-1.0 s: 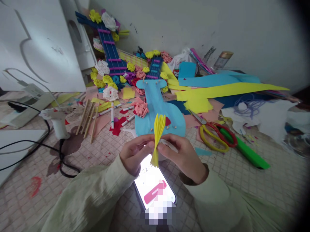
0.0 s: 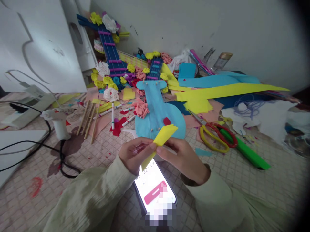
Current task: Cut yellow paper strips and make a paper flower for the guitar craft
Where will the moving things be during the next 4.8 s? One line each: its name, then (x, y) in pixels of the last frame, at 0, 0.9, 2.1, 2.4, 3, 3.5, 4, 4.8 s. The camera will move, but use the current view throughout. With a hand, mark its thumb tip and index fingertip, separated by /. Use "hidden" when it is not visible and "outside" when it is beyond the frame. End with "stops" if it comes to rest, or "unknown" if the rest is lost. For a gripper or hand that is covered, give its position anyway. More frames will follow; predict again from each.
folded yellow paper strip: (158, 142) (154, 138) (152, 146) (153, 147) (155, 148) (155, 148) (157, 146) (160, 139)
left hand: (158, 146)/(156, 145) (152, 140)/(151, 141) (153, 144)/(155, 142) (154, 145)/(157, 143) (154, 146)/(157, 141) (156, 147)/(162, 145) (156, 148)/(156, 141) (160, 154)/(164, 141)
right hand: (156, 148)/(157, 153) (157, 146)/(163, 162) (159, 147)/(158, 154) (159, 147)/(156, 153) (160, 148)/(159, 152) (159, 148)/(157, 148) (161, 148)/(163, 151) (157, 151)/(160, 142)

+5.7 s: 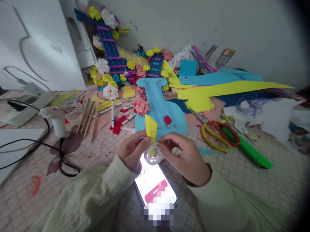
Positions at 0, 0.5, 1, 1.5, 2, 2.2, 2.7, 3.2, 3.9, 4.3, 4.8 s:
folded yellow paper strip: (152, 134) (155, 134) (152, 141) (146, 134) (145, 133) (148, 142) (151, 141) (151, 141) (154, 139) (152, 141) (149, 140)
small white spool of clear thread: (153, 154) (163, 153) (165, 147) (144, 155) (142, 155) (147, 145) (151, 144) (153, 146) (152, 148) (150, 149) (159, 144)
left hand: (150, 138)/(152, 133) (153, 142)/(155, 133) (154, 140)/(153, 136) (149, 136)/(148, 136) (148, 135)/(147, 136) (148, 134)/(146, 136) (151, 136)/(150, 136) (154, 140)/(150, 137) (156, 142)/(154, 136) (154, 143)/(154, 137) (151, 138)/(149, 135)
right hand: (161, 146)/(160, 145) (162, 141)/(162, 145) (164, 140)/(160, 143) (159, 164)/(149, 143) (155, 163)/(149, 155) (167, 147)/(156, 145) (173, 136)/(165, 143) (170, 139)/(167, 146) (167, 145)/(170, 149) (163, 149)/(168, 152) (169, 141)/(177, 147)

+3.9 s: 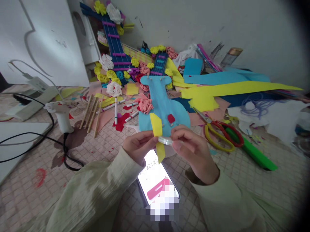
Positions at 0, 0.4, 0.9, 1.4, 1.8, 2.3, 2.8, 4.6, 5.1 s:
folded yellow paper strip: (158, 137) (156, 138) (153, 137) (152, 136) (174, 137) (197, 130) (190, 131) hidden hidden
small white spool of clear thread: (166, 141) (162, 144) (170, 139) (172, 142) (226, 164) (206, 182) stops
yellow-handled scissors: (214, 133) (214, 133) (214, 133) (214, 133) (214, 133) (217, 131) (227, 135) (239, 156) (239, 157)
left hand: (160, 139)/(158, 134) (158, 140)/(158, 135) (156, 135)/(154, 133) (156, 135)/(153, 135) (177, 137)/(174, 136) (193, 132)/(196, 132) (181, 130)/(184, 133) unknown
right hand: (173, 142)/(175, 146) (168, 146)/(173, 149) (174, 139)/(182, 145) (174, 141)/(181, 147) (195, 152)/(195, 159) (218, 134)/(220, 127) (230, 140)/(231, 132) (234, 154)/(214, 134) (229, 152)/(211, 134)

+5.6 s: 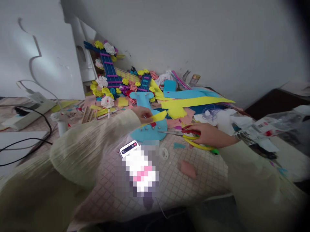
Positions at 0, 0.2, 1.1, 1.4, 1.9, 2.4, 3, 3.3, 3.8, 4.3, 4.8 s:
folded yellow paper strip: (155, 119) (141, 120) (126, 127) (126, 129) (129, 133) (133, 137) (152, 167) (154, 172) (157, 166) (162, 177) (165, 177)
small white spool of clear thread: (164, 153) (164, 153) (164, 153) (161, 155) (162, 155) (162, 153) (152, 154) (157, 151) (153, 151) (156, 158) (154, 153)
yellow-handled scissors: (191, 139) (197, 140) (198, 145) stops
pink paper scrap: (187, 169) (187, 169) (190, 135) hidden hidden hidden hidden hidden hidden hidden hidden
left hand: (155, 121)/(152, 121) (143, 122)/(141, 122) (129, 129)/(126, 128) (129, 131)/(128, 130) (132, 134)/(131, 134) (136, 140)/(136, 140) (147, 171)/(152, 170) (150, 173)/(153, 172) (153, 168)/(157, 168) (162, 181)/(161, 180) (161, 183)/(166, 181)
right hand: (190, 139)/(184, 132) (196, 139)/(197, 136) (192, 133)/(189, 129) (164, 169)/(160, 158) (164, 171)/(169, 162) (170, 161)/(169, 163) (164, 151)/(165, 153) (164, 143)/(164, 146) (164, 145)/(166, 151) (173, 153)/(171, 159) (169, 153)/(168, 159)

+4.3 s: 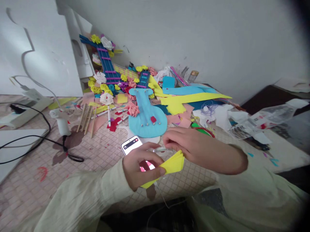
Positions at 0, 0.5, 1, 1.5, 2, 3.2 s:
folded yellow paper strip: (165, 168) (167, 168) (166, 170) (167, 171) (175, 175) (144, 147)
small white spool of clear thread: (160, 150) (158, 145) (156, 144) (157, 145) (170, 144) hidden
left hand: (165, 172)/(164, 171) (165, 173)/(169, 172) (162, 172)/(168, 171) (164, 176)/(169, 174) (169, 175)/(175, 177) (146, 141)/(145, 140)
right hand: (175, 146)/(174, 151) (171, 145)/(170, 151) (168, 141)/(171, 148) (167, 139)/(167, 140) (166, 155)/(163, 145) (198, 113)/(199, 114)

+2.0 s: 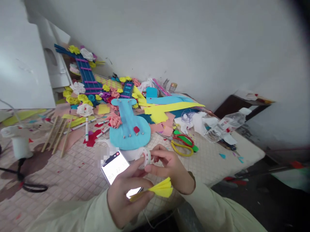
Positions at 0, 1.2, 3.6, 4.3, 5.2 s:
folded yellow paper strip: (155, 189) (127, 164) (194, 116) (174, 125) (174, 125)
smartphone with lit screen: (119, 173) (119, 173) (119, 173) (119, 173) (174, 166)
left hand: (148, 191)/(155, 192) (122, 157)/(122, 156) unknown
right hand: (145, 170)/(143, 158) (177, 121)/(179, 122) (193, 115)/(194, 115) (152, 178)/(154, 159) (172, 179)/(188, 159)

